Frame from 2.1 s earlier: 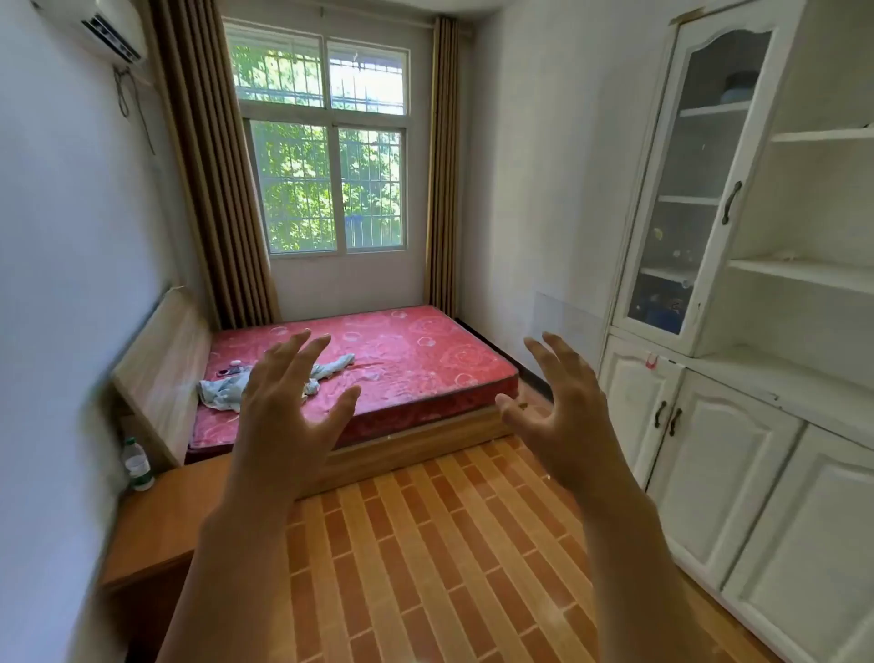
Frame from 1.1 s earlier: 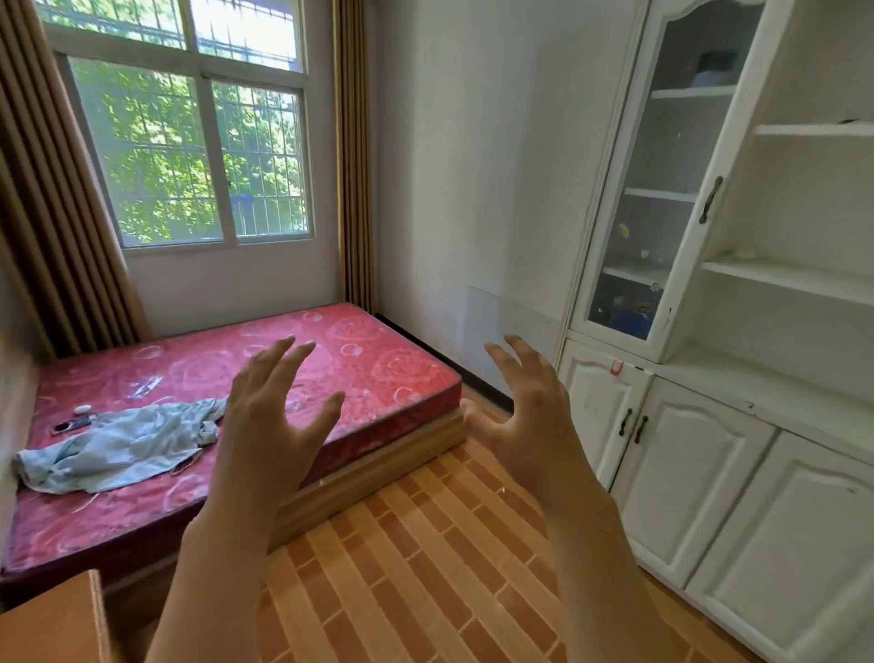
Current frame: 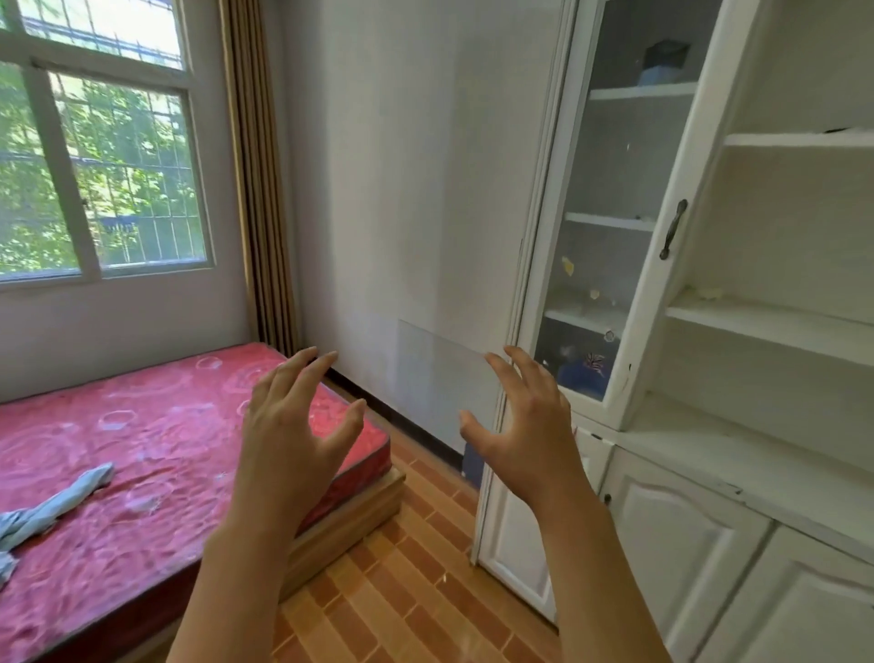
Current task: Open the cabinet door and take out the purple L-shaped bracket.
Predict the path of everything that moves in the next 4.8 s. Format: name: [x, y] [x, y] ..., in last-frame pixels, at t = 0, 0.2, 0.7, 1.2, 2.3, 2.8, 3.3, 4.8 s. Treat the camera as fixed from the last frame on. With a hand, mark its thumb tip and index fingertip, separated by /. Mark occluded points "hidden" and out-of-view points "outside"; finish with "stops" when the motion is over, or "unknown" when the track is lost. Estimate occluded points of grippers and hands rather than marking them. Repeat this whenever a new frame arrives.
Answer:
left hand: [362, 405]/[335, 354] [415, 369]/[393, 328] [475, 304]/[469, 278] [513, 301]/[514, 278] [643, 290]/[634, 270] [667, 261]/[660, 232] [681, 278]/[672, 231] [668, 279]/[660, 233]
right hand: [459, 407]/[487, 352] [493, 384]/[518, 338] [533, 327]/[563, 300] [558, 319]/[589, 297] [666, 307]/[687, 289] [679, 295]/[697, 276] [677, 302]/[686, 291] [678, 254]/[682, 242]

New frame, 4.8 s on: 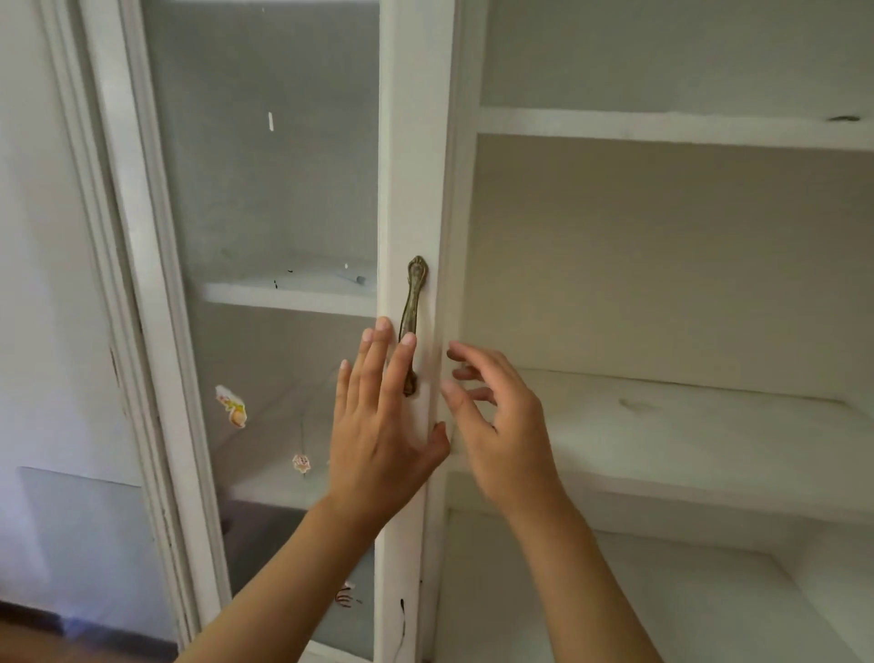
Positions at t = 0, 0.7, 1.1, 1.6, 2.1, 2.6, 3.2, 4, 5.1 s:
white cabinet door with glass panel: [284, 239] [266, 250] [231, 249] [124, 241] outside outside outside outside outside
left hand: [441, 421]/[401, 333] [420, 456]/[365, 353] [376, 499]/[304, 379] [235, 608]/[128, 440] outside outside outside outside [285, 609]/[273, 574]
right hand: [449, 381]/[451, 349] [410, 391]/[412, 360] [361, 429]/[367, 392] [201, 499]/[223, 454] outside outside outside outside [302, 593]/[309, 550]

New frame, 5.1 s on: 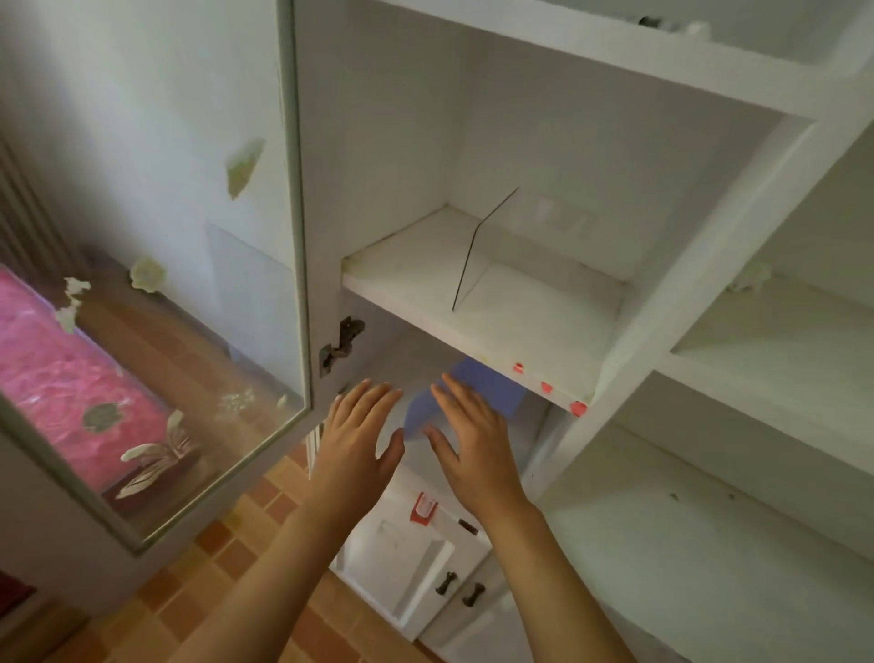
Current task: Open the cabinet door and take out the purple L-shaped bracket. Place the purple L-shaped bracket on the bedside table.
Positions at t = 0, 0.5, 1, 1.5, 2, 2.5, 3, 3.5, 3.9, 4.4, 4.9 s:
purple L-shaped bracket: [467, 383] [467, 383] [450, 386] [436, 389] [419, 400] [375, 427] [267, 539] hidden hidden hidden hidden
left hand: [402, 429]/[397, 393] [416, 430]/[417, 401] [383, 444]/[385, 420] [387, 428]/[384, 400] [351, 451]/[353, 428] [302, 491]/[302, 481] [207, 618]/[202, 607] outside unknown
right hand: [423, 424]/[435, 385] [429, 436]/[432, 391] [426, 440]/[423, 396] [427, 441]/[417, 405] [438, 440]/[437, 395] [405, 457]/[396, 419] [341, 532]/[322, 491] outside unknown

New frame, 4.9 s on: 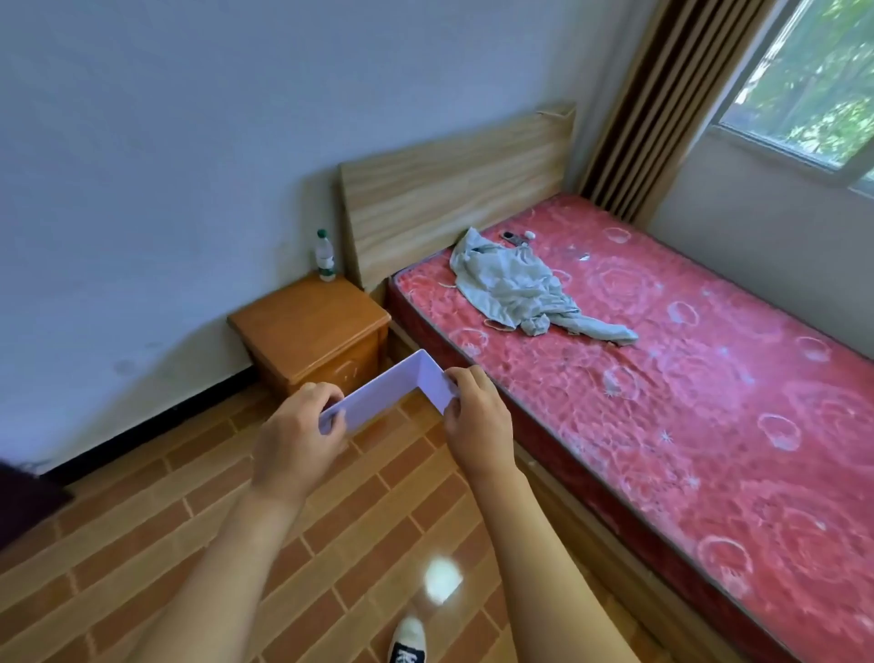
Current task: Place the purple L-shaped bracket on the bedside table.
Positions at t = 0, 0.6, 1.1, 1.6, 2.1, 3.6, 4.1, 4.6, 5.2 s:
purple L-shaped bracket: [411, 372] [349, 303] [292, 234] [252, 207] [272, 179] [300, 245] [298, 246] [298, 242] [297, 239]
left hand: [342, 413]/[338, 404] [282, 354]/[285, 345] [248, 284]/[250, 272] [222, 258]/[221, 245] [242, 226]/[242, 217] [271, 278]/[273, 273] [273, 276]/[273, 273] [272, 271]/[273, 272] [269, 269]/[272, 268]
right hand: [461, 405]/[448, 376] [400, 338]/[392, 322] [351, 275]/[343, 258] [310, 245]/[304, 232] [316, 217]/[309, 208] [322, 273]/[320, 268] [327, 276]/[328, 271] [327, 272]/[326, 270] [325, 267]/[324, 265]

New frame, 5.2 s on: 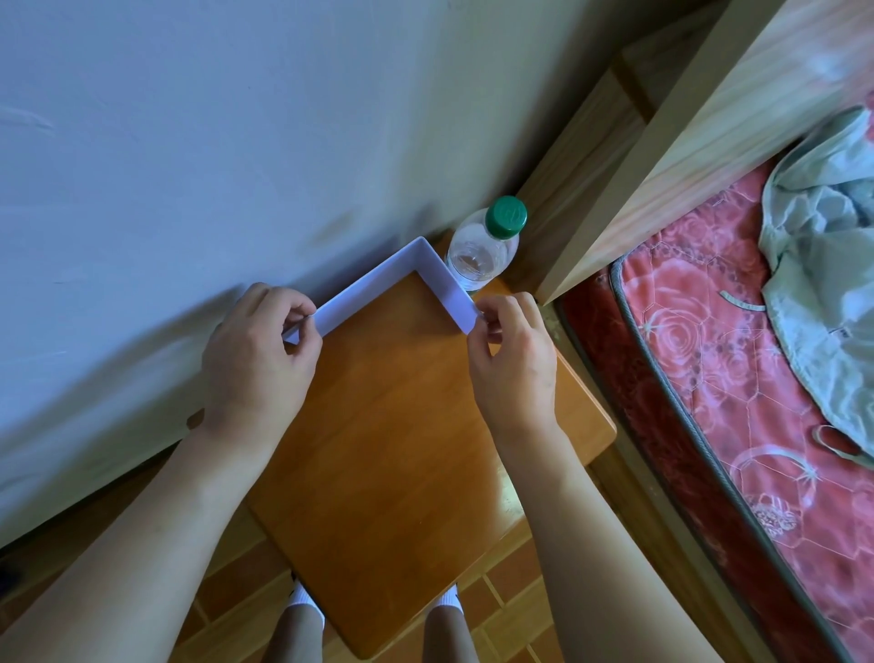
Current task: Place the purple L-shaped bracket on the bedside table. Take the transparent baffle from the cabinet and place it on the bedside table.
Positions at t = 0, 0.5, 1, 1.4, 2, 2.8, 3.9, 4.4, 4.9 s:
purple L-shaped bracket: [410, 258] [419, 262] [435, 278] [435, 278] [435, 278] hidden hidden hidden hidden
left hand: [296, 321]/[305, 317] [300, 315]/[310, 314] [328, 333]/[324, 310] [352, 354]/[338, 289] unknown
right hand: [486, 319]/[479, 307] [490, 319]/[484, 305] [494, 338]/[499, 310] [555, 364]/[572, 306] unknown

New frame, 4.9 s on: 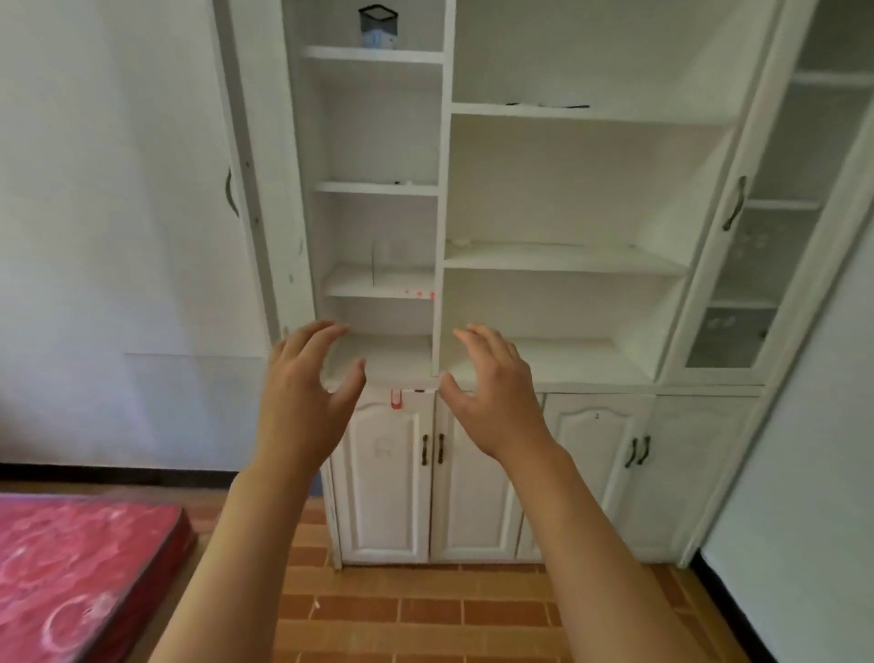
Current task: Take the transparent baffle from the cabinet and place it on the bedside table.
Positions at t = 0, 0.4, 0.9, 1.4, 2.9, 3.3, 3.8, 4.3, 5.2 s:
transparent L-shaped baffle: [388, 258] [388, 258] [388, 258] [388, 258] [383, 250] [372, 252] [369, 257] [371, 260] [371, 292]
left hand: [360, 365]/[345, 329] [410, 311]/[400, 285] [374, 297]/[363, 278] [378, 271]/[365, 256] [368, 258]/[367, 248] [350, 258]/[349, 252] [348, 264]/[346, 254] [354, 271]/[350, 264] [357, 318]/[358, 311]
right hand: [446, 373]/[456, 333] [478, 323]/[486, 295] [429, 299]/[434, 276] [413, 273]/[415, 257] [398, 261]/[398, 246] [392, 258]/[393, 244] [398, 259]/[395, 246] [402, 258]/[399, 250] [399, 290]/[398, 283]

